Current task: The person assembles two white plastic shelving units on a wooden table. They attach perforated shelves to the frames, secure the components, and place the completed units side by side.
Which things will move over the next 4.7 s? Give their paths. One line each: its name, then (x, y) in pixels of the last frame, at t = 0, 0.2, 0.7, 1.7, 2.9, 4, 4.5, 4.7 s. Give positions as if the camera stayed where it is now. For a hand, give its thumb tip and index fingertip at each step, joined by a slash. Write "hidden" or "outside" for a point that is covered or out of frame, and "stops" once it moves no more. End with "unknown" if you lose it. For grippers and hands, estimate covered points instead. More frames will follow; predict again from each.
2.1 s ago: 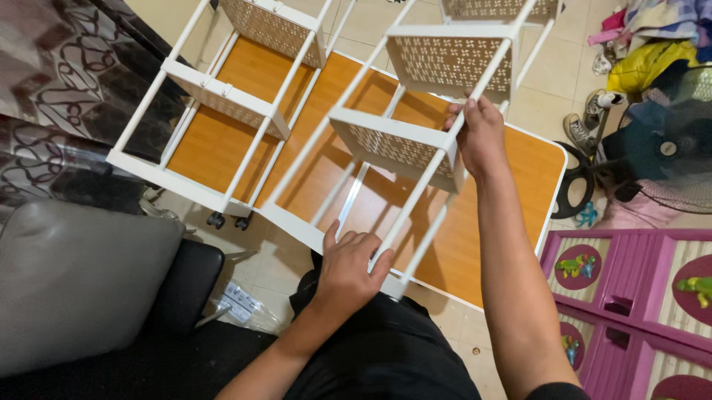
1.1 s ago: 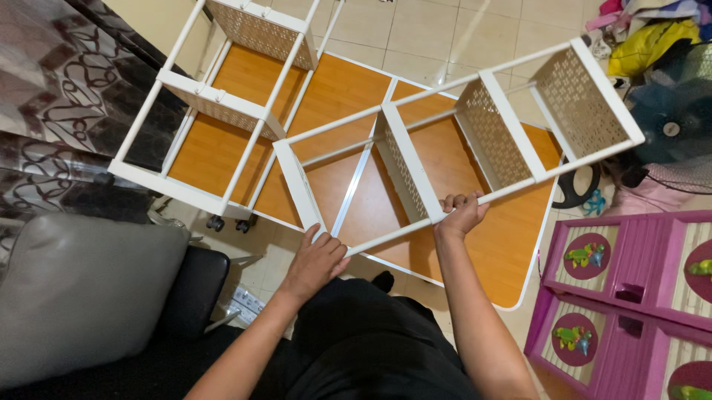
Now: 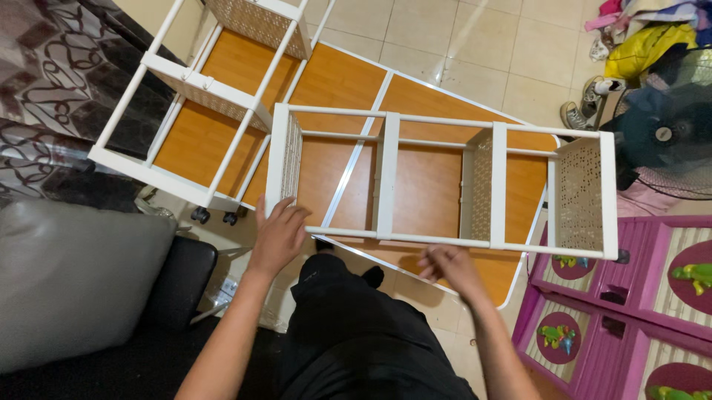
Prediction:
white four-tier plastic shelving cart: (441, 183) (441, 184) (442, 184) (446, 180) (466, 140) (462, 155) (463, 158) (464, 163)
left hand: (301, 227)/(308, 213) (328, 195)/(332, 184) (370, 121)/(374, 107) (382, 126)/(379, 126) (382, 154)/(377, 147) (384, 171)/(375, 167) (391, 94)/(395, 74) (389, 97)/(392, 94)
right hand: (432, 247)/(424, 257) (455, 204)/(451, 201) (423, 130)/(419, 115) (425, 128)/(423, 121) (428, 169)/(428, 156) (417, 182)/(417, 172) (461, 114)/(464, 95) (462, 120)/(463, 113)

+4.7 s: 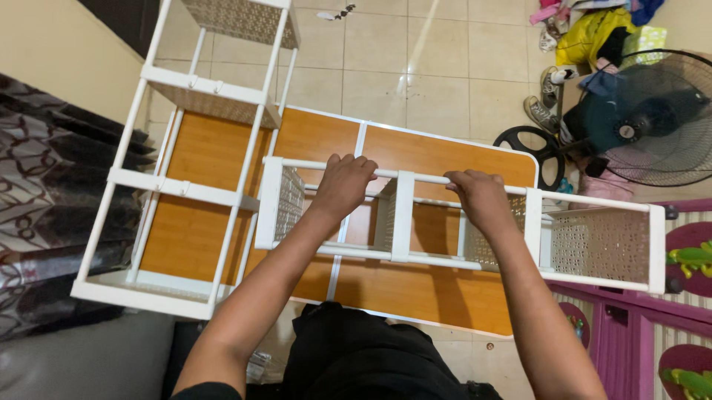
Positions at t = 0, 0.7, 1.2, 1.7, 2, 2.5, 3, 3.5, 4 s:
white four-tier plastic shelving cart: (458, 222) (464, 225) (479, 206) (468, 241) (466, 254) (449, 251) (438, 245) (433, 247) (432, 252)
left hand: (370, 177)/(372, 172) (371, 177)/(374, 176) (375, 219)/(379, 208) (369, 259)/(376, 253) (371, 285)/(376, 278) (357, 302)/(361, 292) (368, 319)/(373, 301) (400, 323)/(418, 291) (402, 319)/(404, 311)
right hand: (449, 186)/(448, 178) (457, 189)/(452, 178) (463, 222)/(459, 214) (455, 265)/(452, 257) (450, 294)/(447, 283) (427, 310)/(423, 298) (428, 305)/(421, 292) (485, 201)/(480, 186) (481, 199)/(478, 195)

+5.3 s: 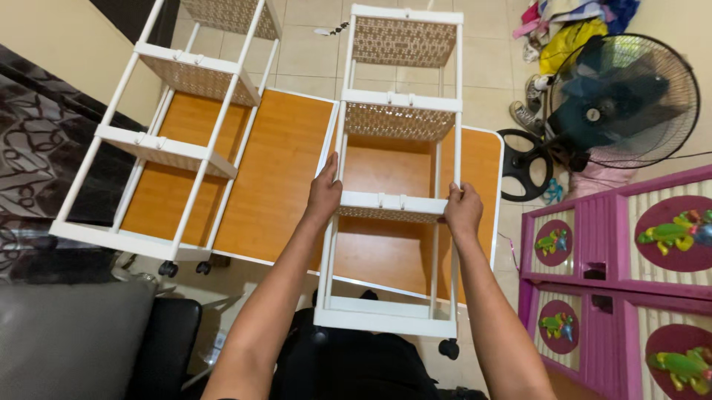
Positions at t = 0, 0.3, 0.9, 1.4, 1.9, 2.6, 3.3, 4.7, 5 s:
white four-tier plastic shelving cart: (395, 164) (388, 176) (383, 179) (383, 179) (394, 150) (419, 99) (423, 132) (436, 113) (434, 116)
left hand: (336, 182)/(335, 153) (332, 189)/(335, 161) (326, 192)/(327, 165) (331, 215)/(331, 198) (328, 202)/(328, 182) (327, 174)/(333, 159) (328, 191)/(336, 172) (356, 125)/(389, 73) (355, 126)/(388, 76)
right hand: (452, 184)/(451, 191) (446, 198)/(443, 202) (436, 213)/(439, 207) (432, 218)/(436, 218) (447, 207)/(451, 200) (456, 199)/(469, 187) (450, 216)/(475, 195) (509, 159)/(537, 110) (500, 167)/(533, 115)

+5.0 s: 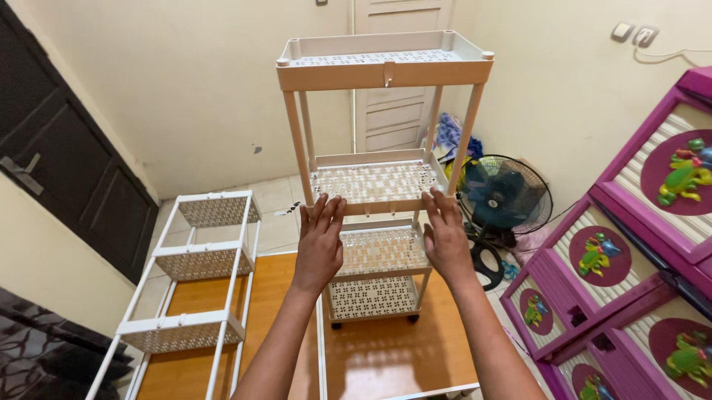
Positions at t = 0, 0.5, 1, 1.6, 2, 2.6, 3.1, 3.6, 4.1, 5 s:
white four-tier plastic shelving cart: (376, 213) (381, 214) (376, 221) (368, 228) (376, 223) (392, 225) (403, 230) (402, 232) (396, 234) (377, 243)
left hand: (332, 237)/(342, 201) (335, 240)/(346, 203) (322, 229)/(326, 189) (373, 266)/(377, 232) (426, 263)/(408, 227) (397, 253)/(377, 230) (349, 255)/(326, 225) (423, 254)/(405, 245) (366, 271)/(356, 265) (312, 290)/(282, 275)
right hand: (427, 229)/(425, 194) (430, 235)/(430, 198) (432, 255)/(416, 214) (435, 285)/(412, 255) (464, 237)/(470, 206) (443, 229)/(441, 218) (425, 270)/(427, 254) (425, 283)/(422, 273) (446, 230)/(452, 204) (441, 257)/(441, 247)

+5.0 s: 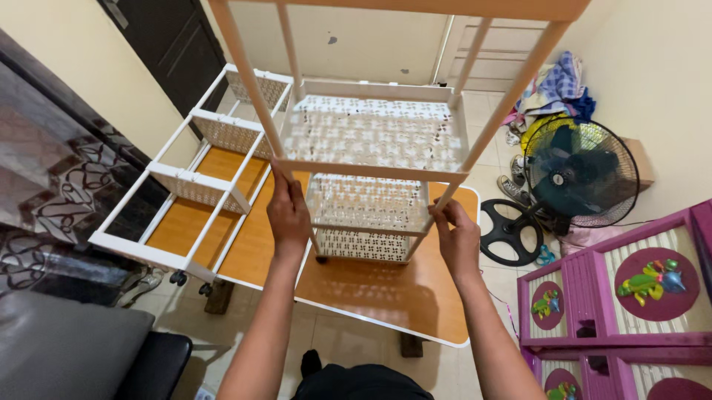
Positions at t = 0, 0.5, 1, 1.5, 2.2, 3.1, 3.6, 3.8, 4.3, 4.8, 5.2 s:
white four-tier plastic shelving cart: (373, 169) (373, 167) (369, 167) (373, 169) (396, 167) (394, 163) (385, 157) (383, 164) (397, 157) (390, 189) (398, 211)
left hand: (293, 185)/(270, 160) (353, 210)/(337, 176) (390, 228)/(384, 228) (345, 215)/(347, 203) (330, 180)/(316, 157) (364, 234)/(363, 225) (323, 205)/(319, 196) (320, 211)/(313, 192) (315, 213)/(318, 191) (327, 221)/(327, 202) (344, 236)/(342, 219)
right hand: (433, 210)/(439, 201) (397, 235)/(402, 228) (433, 218)/(444, 204) (420, 221)/(420, 215) (386, 245)/(386, 234) (453, 177)/(453, 173) (436, 226)/(439, 214) (430, 239)/(432, 225) (442, 239)/(454, 224) (430, 253)/(444, 241) (439, 269)/(450, 258)

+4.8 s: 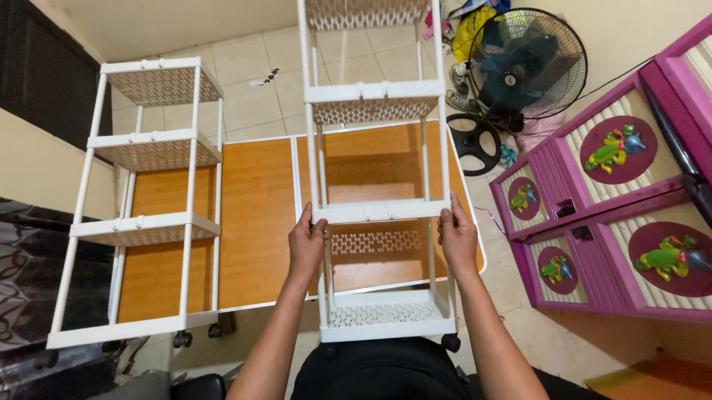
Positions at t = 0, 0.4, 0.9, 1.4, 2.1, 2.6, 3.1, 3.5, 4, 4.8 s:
white four-tier plastic shelving cart: (376, 161) (389, 177) (394, 172) (397, 176) (389, 173) stops
white four-tier plastic shelving cart: (151, 189) (151, 189) (151, 189) (151, 189) (151, 189) (151, 189) (151, 189) (151, 189) (164, 187) (256, 184)
left hand: (324, 221)/(312, 200) (344, 225)/(332, 208) (353, 218)/(342, 204) (355, 215)/(344, 203) (350, 250)/(330, 232) (290, 268)/(268, 250) (197, 272)/(177, 254) (108, 293)/(80, 276) (98, 277)/(95, 266) (201, 280)/(194, 267)
right hand: (443, 210)/(449, 192) (449, 217)/(455, 201) (451, 207)/(453, 190) (450, 205)/(451, 189) (423, 220)/(430, 195) (350, 246)/(354, 221) (232, 268)/(235, 243) (205, 271)/(214, 244) (211, 247)/(221, 225) (313, 255)/(321, 234)

